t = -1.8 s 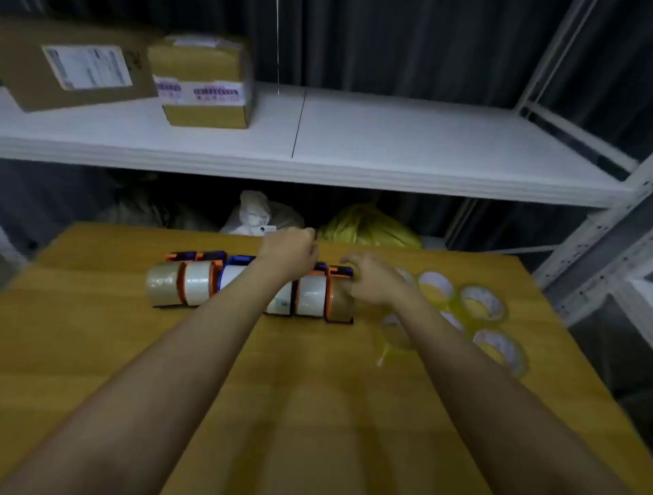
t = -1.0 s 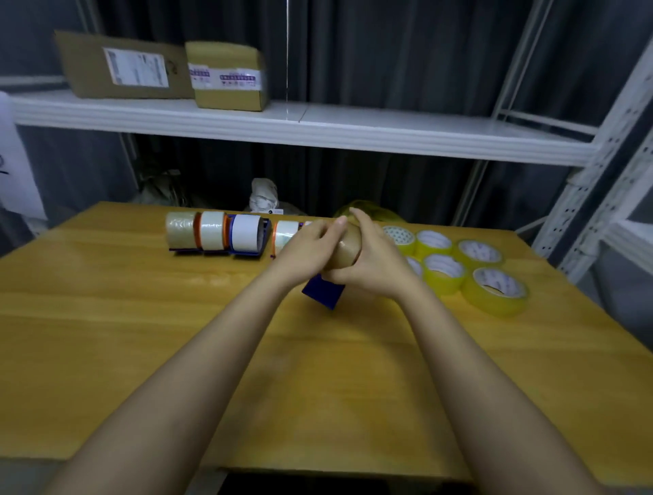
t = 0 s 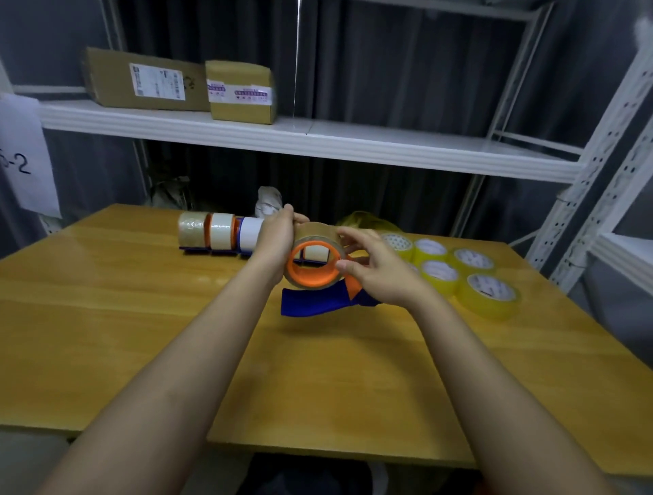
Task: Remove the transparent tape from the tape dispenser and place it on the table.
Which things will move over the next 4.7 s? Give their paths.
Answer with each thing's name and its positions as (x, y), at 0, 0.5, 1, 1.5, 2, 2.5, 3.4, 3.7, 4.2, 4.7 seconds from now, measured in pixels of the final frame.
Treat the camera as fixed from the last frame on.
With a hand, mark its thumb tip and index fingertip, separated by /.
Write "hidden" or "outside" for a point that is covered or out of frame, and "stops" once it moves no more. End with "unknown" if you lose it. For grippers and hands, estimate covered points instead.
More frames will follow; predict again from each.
orange and blue tape dispenser: (326, 282) (325, 278) (328, 293) (328, 293) (327, 297) (326, 296) (315, 297) (321, 282) (321, 290) (300, 276)
brownish transparent tape roll: (314, 257) (318, 250) (317, 272) (318, 273) (317, 274) (315, 274) (327, 280) (331, 273) (335, 279) (353, 274)
left hand: (292, 206)/(311, 221) (309, 241)/(310, 221) (309, 258)/(307, 248) (310, 264)/(309, 246) (307, 263)/(311, 247) (306, 260)/(306, 252) (316, 249)/(328, 260) (324, 252)/(330, 261) (313, 249)/(328, 268) (281, 234)/(290, 260)
right hand: (335, 261)/(333, 226) (328, 263)/(339, 238) (329, 284)/(336, 253) (331, 283)/(339, 259) (323, 285)/(338, 265) (322, 283)/(336, 264) (346, 270)/(339, 248) (339, 257)/(342, 244) (346, 260)/(336, 262) (365, 250)/(365, 246)

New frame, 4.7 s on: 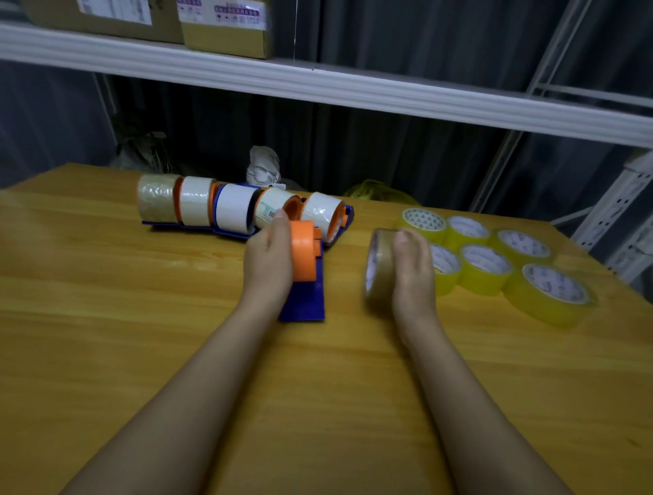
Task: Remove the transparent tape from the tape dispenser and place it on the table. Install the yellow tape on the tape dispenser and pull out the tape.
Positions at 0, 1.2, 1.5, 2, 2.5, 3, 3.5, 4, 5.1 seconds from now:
orange and blue tape dispenser: (304, 269) (314, 284) (312, 276) (309, 277) (310, 282) (315, 249) (345, 280) (326, 256) (325, 287)
brownish transparent tape roll: (384, 269) (371, 281) stops
yellow tape roll: (439, 268) (421, 251) (361, 220) (338, 255) (333, 260) (348, 262) (363, 254) (353, 258) (336, 253)
left hand: (276, 207)/(289, 246) (304, 217)/(318, 256) (286, 210)/(315, 248) (270, 201)/(310, 225) (285, 198)/(343, 218) (359, 236)/(348, 275) (357, 248)/(388, 236) (359, 265)/(377, 242) (337, 243)/(362, 234)
right hand: (398, 232)/(396, 226) (423, 247)/(424, 252) (372, 221)/(371, 220) (327, 257)/(357, 209) (317, 252)/(338, 216) (346, 231)/(340, 225) (352, 255)/(368, 207) (365, 226)/(346, 219) (337, 266)/(353, 205)

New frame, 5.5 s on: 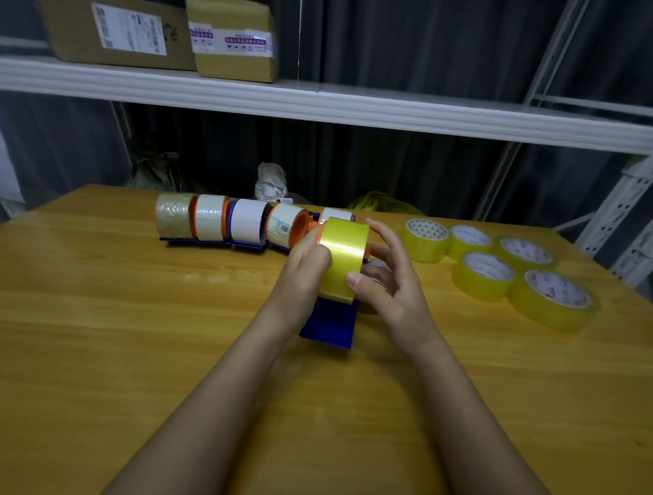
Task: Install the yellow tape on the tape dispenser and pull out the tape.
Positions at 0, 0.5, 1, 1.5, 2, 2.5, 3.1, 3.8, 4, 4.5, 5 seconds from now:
orange and blue tape dispenser: (333, 292) (335, 294) (325, 250) (320, 262) (311, 275) (313, 274) (318, 279) (305, 267) (305, 264) (307, 266) (330, 273)
brownish transparent tape roll: (375, 278) (375, 278) (375, 278) (375, 278) (375, 278) (375, 278) (413, 279) (425, 280) stops
yellow tape roll: (342, 259) (350, 262) (351, 269) (347, 281) (335, 286) (336, 284) (337, 282) (337, 282) (337, 280) (338, 283) (340, 290)
left hand: (337, 251)/(365, 237) (350, 257)/(373, 238) (359, 273)/(376, 259) (355, 278)/(350, 287) (341, 271)/(336, 292) (340, 267)/(337, 289) (345, 252)/(335, 284) (351, 262)/(336, 289) (351, 261)/(335, 284) (350, 263)/(337, 282) (349, 264)/(356, 280)
right hand: (350, 275)/(363, 220) (353, 274)/(366, 218) (364, 261)/(365, 238) (368, 273)/(369, 266) (359, 284)/(353, 273) (366, 275)/(357, 268) (382, 260)/(376, 256) (364, 280)/(358, 272) (364, 277)/(357, 271) (363, 281)/(358, 275) (358, 277)/(357, 260)

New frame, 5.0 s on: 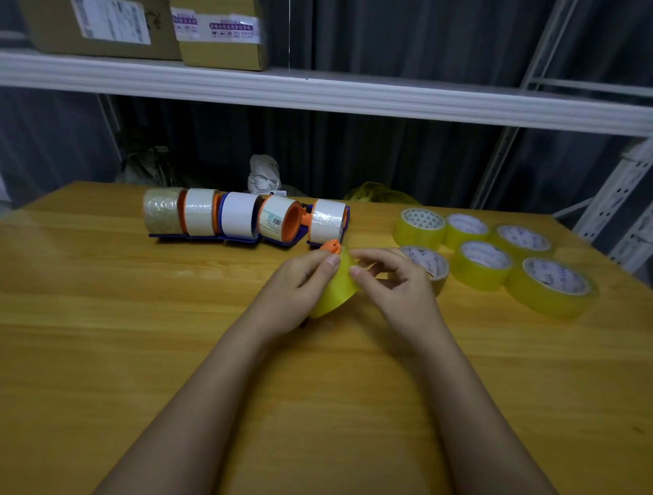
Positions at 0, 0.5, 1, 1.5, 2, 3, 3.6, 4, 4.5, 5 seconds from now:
orange and blue tape dispenser: (322, 265) (328, 268) (323, 272) (323, 272) (322, 270) (304, 264) (298, 262) (315, 262) (298, 255) (302, 254)
yellow tape roll: (333, 283) (331, 300) (328, 308) (328, 307) (325, 307) (329, 290) (328, 284) (335, 289) (324, 274) (329, 276)
left hand: (341, 256)/(349, 273) (330, 284)/(331, 300) (330, 294)/(325, 311) (331, 294)/(328, 311) (327, 291)/(327, 306) (343, 289)/(326, 290) (346, 304)/(329, 289) (344, 302)/(339, 284) (339, 294)/(328, 283) (341, 293)/(332, 278)
right hand: (352, 269)/(349, 251) (336, 298)/(339, 277) (347, 301)/(336, 288) (338, 299)/(333, 286) (335, 297)/(330, 283) (347, 271)/(342, 263) (345, 268)/(341, 265) (361, 267)/(356, 269) (336, 272)/(342, 264) (349, 264)/(352, 266)

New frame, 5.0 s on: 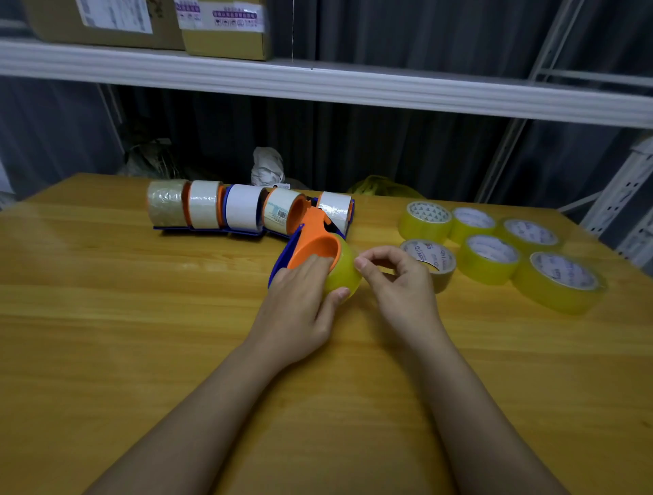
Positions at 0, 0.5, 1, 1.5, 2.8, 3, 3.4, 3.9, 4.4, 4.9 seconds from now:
orange and blue tape dispenser: (308, 247) (334, 259) (331, 303) (325, 307) (330, 302) (328, 300) (325, 300) (315, 356) (311, 349) (312, 342)
yellow tape roll: (336, 268) (337, 282) (319, 287) (316, 290) (319, 287) (319, 288) (313, 288) (299, 336) (281, 336) (287, 330)
left hand: (348, 286)/(339, 270) (346, 288)/(345, 274) (318, 247)/(307, 277) (316, 242)/(302, 272) (322, 251)/(308, 282) (323, 252)/(309, 282) (318, 251)/(302, 286) (299, 271)/(277, 327) (280, 275)/(276, 304) (315, 260)/(304, 268)
right hand: (355, 257)/(358, 259) (374, 262)/(371, 267) (363, 267)/(360, 268) (357, 258)/(345, 264) (357, 268)/(357, 247) (359, 269)/(350, 260) (351, 269)/(344, 284) (360, 296)/(354, 303) (347, 301)/(348, 313) (348, 294)/(350, 307)

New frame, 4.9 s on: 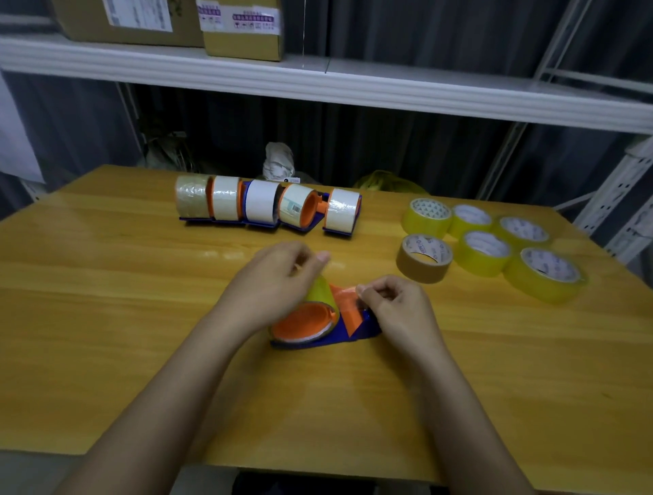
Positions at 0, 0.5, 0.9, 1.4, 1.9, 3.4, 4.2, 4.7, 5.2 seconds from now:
orange and blue tape dispenser: (326, 320) (337, 320) (338, 319) (334, 322) (344, 251) (357, 244) (366, 251) (363, 249) (356, 260)
yellow tape roll: (306, 310) (314, 308) (313, 305) (308, 310) (325, 270) (331, 266) (337, 271) (334, 270) (325, 268)
left hand: (331, 252)/(320, 259) (362, 323)/(336, 261) (341, 294)/(333, 251) (352, 289)/(322, 273) (348, 245)/(338, 253) (351, 246)/(335, 253) (355, 266)/(344, 261) (351, 252)/(337, 262) (341, 250)/(335, 254)
right hand: (357, 282)/(358, 293) (363, 285)/(364, 296) (377, 286)/(370, 294) (374, 285)/(369, 291) (378, 227)/(374, 233) (403, 232)/(401, 243) (407, 231)/(407, 233) (406, 233)/(405, 234) (418, 236)/(415, 240)

